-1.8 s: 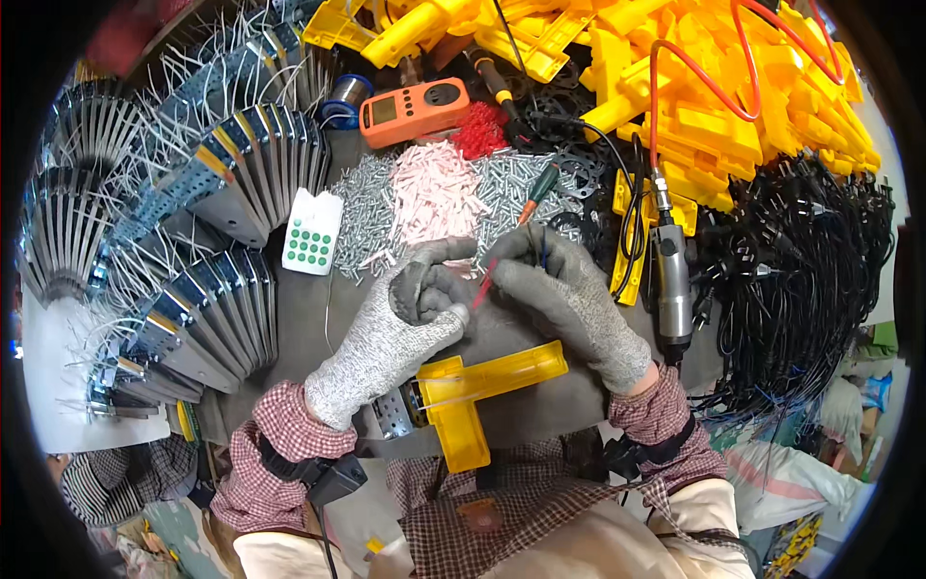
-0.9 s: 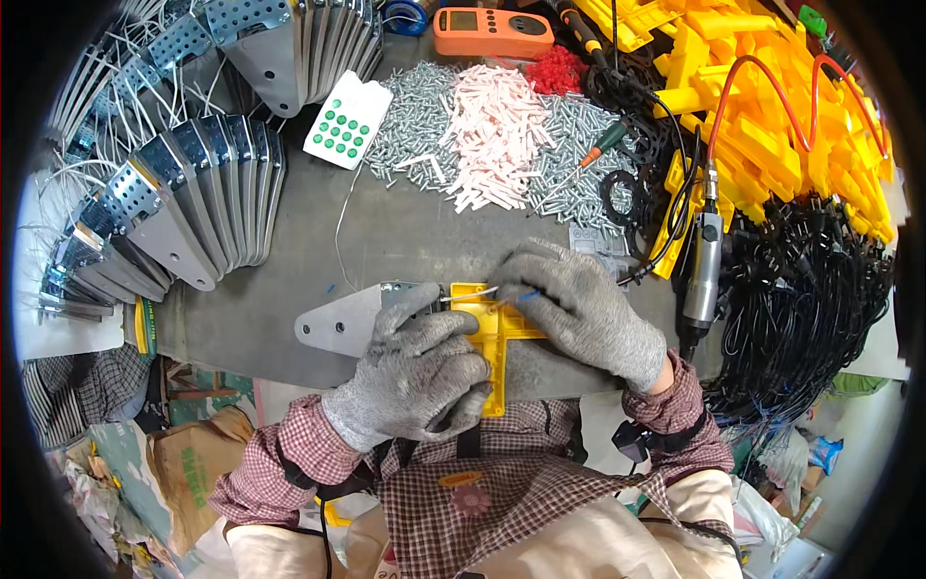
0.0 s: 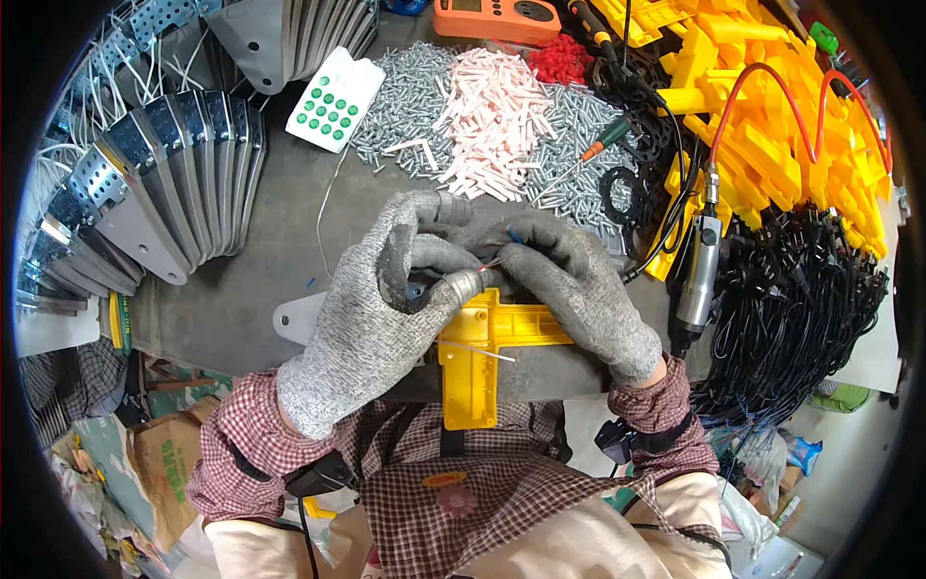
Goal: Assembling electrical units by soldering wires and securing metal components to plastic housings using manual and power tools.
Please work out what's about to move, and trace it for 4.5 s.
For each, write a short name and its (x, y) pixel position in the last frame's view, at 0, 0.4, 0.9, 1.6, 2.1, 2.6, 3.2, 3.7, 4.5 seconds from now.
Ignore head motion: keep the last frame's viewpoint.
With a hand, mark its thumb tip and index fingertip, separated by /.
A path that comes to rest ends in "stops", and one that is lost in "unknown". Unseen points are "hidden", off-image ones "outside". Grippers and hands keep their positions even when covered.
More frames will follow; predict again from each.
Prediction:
yellow T-shaped plastic housing with metal plate: (472, 333) (472, 333) (472, 333) (486, 370) (478, 374) (472, 358) (481, 358) (464, 331) (472, 315)
black power cord with stripped leads: (632, 274) (632, 269) (624, 279) (626, 285) (628, 289) (633, 289) (630, 293) (626, 291) (647, 271)
left hand: (461, 282)/(452, 213) (468, 288)/(462, 223) (470, 299)/(470, 269) (496, 296)/(506, 250) (474, 327)/(506, 266) (472, 301)/(482, 265) (466, 315)/(506, 274) (438, 316)/(459, 284) (459, 372)/(477, 347)
right hand: (506, 252)/(492, 242) (496, 281)/(490, 272) (489, 292)/(489, 272) (518, 287)/(516, 273) (499, 315)/(501, 280) (500, 313)/(499, 284) (493, 311)/(494, 286) (494, 285)/(496, 268) (520, 286)/(512, 249)

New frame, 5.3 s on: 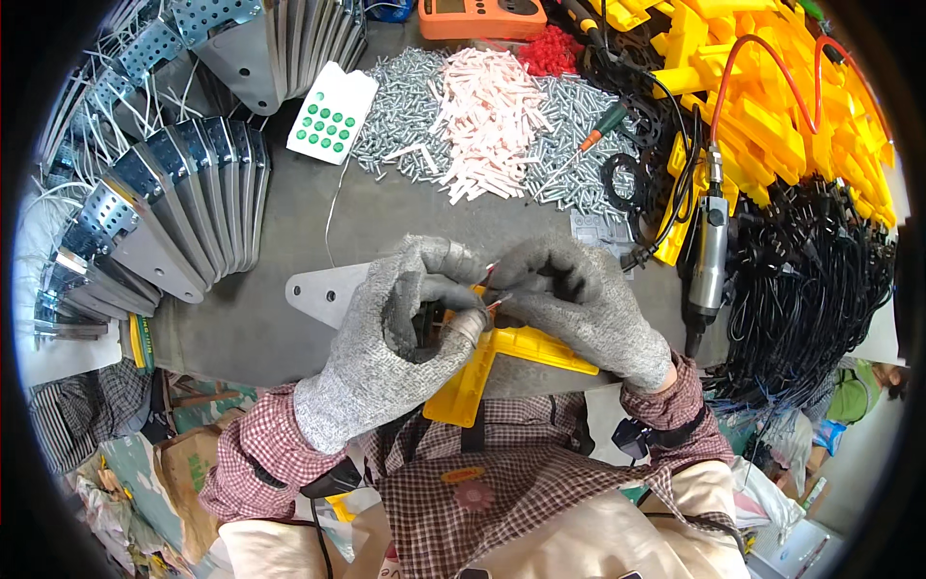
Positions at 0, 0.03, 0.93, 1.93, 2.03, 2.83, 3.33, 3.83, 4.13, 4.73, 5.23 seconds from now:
black power cord with stripped leads: (635, 258) (634, 257) (633, 253) (618, 255) (618, 257) (626, 256) (623, 259) (620, 256) (629, 264) (587, 278) (587, 278)
black and yellow soldering iron: (579, 14) (579, 14) (579, 14) (579, 14) (579, 14) (579, 14) (579, 14) (579, 14) (579, 14) (579, 14) outside
thin silver solder wire: (328, 223) (328, 223) (328, 223) (328, 223) (328, 223) (328, 223) (328, 223) (328, 223) (328, 223) (376, 242) (416, 258)
left hand: (465, 324)/(468, 278) (464, 322)/(470, 276) (461, 320)/(472, 292) (468, 323)/(478, 295) (471, 319)/(475, 290) (464, 291)/(472, 266) (471, 320)/(480, 284) (466, 323)/(451, 277) (409, 323)/(440, 277) (312, 294)/(336, 273) (383, 264)/(400, 255)
right hand: (503, 302)/(492, 274) (504, 305)/(492, 273) (518, 312)/(493, 273) (506, 312)/(490, 282) (511, 314)/(496, 290) (499, 309)/(494, 268) (497, 317)/(481, 273) (515, 334)/(488, 297) (515, 314)/(508, 285) (630, 80)/(644, 74) outside

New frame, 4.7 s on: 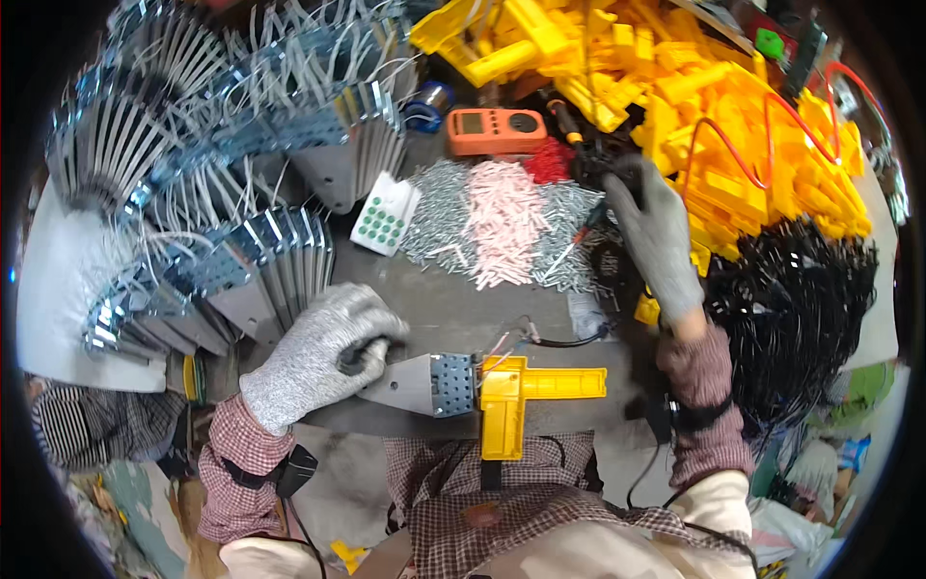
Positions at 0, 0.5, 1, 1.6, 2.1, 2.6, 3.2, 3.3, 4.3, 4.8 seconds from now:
black power cord with stripped leads: (579, 343) (579, 343) (579, 343) (579, 343) (579, 343) (579, 343) (579, 343) (579, 343) (579, 343) (610, 324)
black and yellow soldering iron: (566, 123) (563, 102) (580, 193) (548, 203) (546, 201) (561, 219) (558, 219) (560, 217) (601, 127) (565, 123)
thin silver solder wire: (424, 315) (455, 327) (485, 322) (484, 321) (486, 317) (497, 339) (493, 338) (493, 339) (397, 274) (396, 295)
left hand: (377, 350)/(397, 335) (432, 331)/(444, 325) (453, 323)/(472, 316) (450, 324)/(471, 312) (454, 323)/(472, 309) (467, 351)/(481, 329) (466, 354)/(480, 328) (463, 349)/(482, 327) (483, 342)/(474, 325) (495, 373)/(486, 351)
right hand: (608, 181)/(621, 171) (554, 112)/(557, 94) (579, 129)/(567, 145) (548, 151)/(542, 156) (546, 154)/(543, 154) (552, 211)/(546, 169) (553, 206)/(544, 163) (552, 206)/(542, 164) (598, 148)/(597, 129) (557, 330)/(557, 297)

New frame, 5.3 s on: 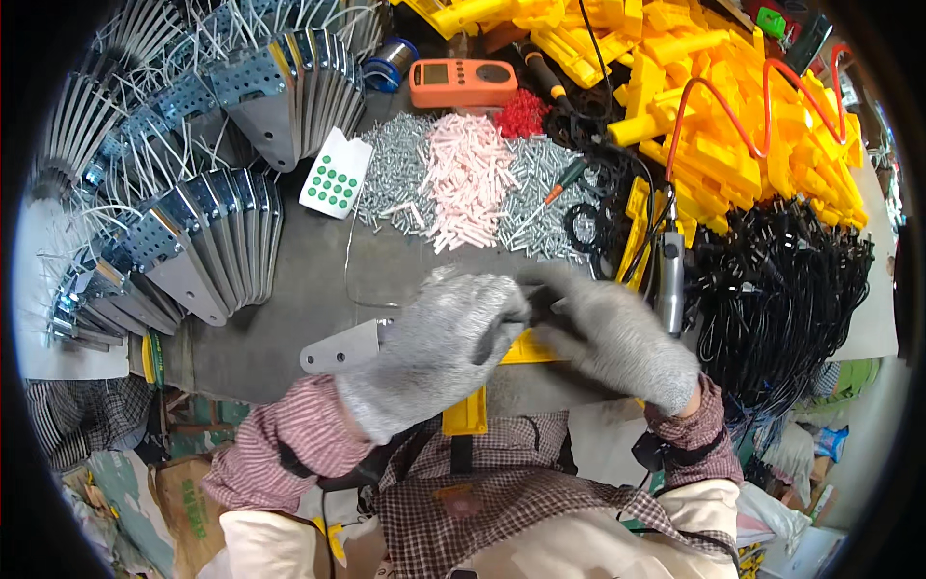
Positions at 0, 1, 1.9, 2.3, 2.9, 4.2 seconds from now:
yellow T-shaped plastic housing with metal plate: (477, 379) (473, 348) (452, 349) (447, 324) (452, 330) (437, 393)
black power cord with stripped leads: (627, 278) (621, 326) (578, 344) (578, 344) (578, 344) hidden
green and orange screwdriver: (557, 191) (557, 191) (556, 195) (578, 308) (548, 325) hidden
left hand: (506, 341)/(506, 315) (440, 386)/(464, 363) (433, 384)/(443, 345) (456, 391)/(444, 350) (462, 396)/(447, 354) (604, 325)/(621, 221)
right hand: (535, 329)/(538, 292) (497, 293)/(510, 292) (581, 193)/(574, 180) (587, 326)/(553, 287) (500, 337)/(506, 306) (449, 328)/(442, 265)

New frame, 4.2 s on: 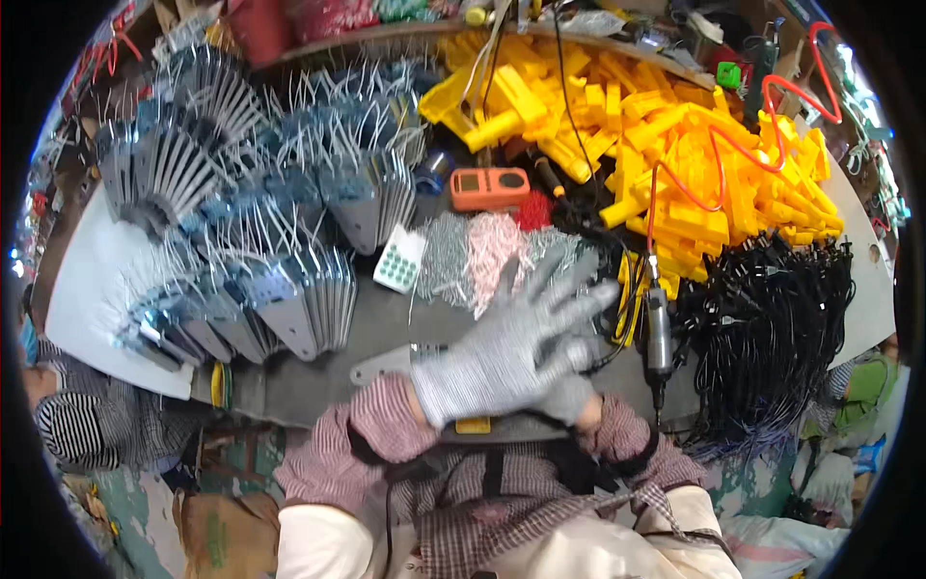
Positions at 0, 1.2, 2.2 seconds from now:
yellow T-shaped plastic housing with metal plate: (475, 421) (482, 371) (483, 371)
black power cord with stripped leads: hidden (576, 375) (558, 351)
left hand: (578, 339)/(588, 277) (486, 430)/(492, 372) (469, 400)/(490, 375)
right hand: (483, 372)/(478, 326) (591, 372)/(595, 341) (574, 361)/(561, 339)

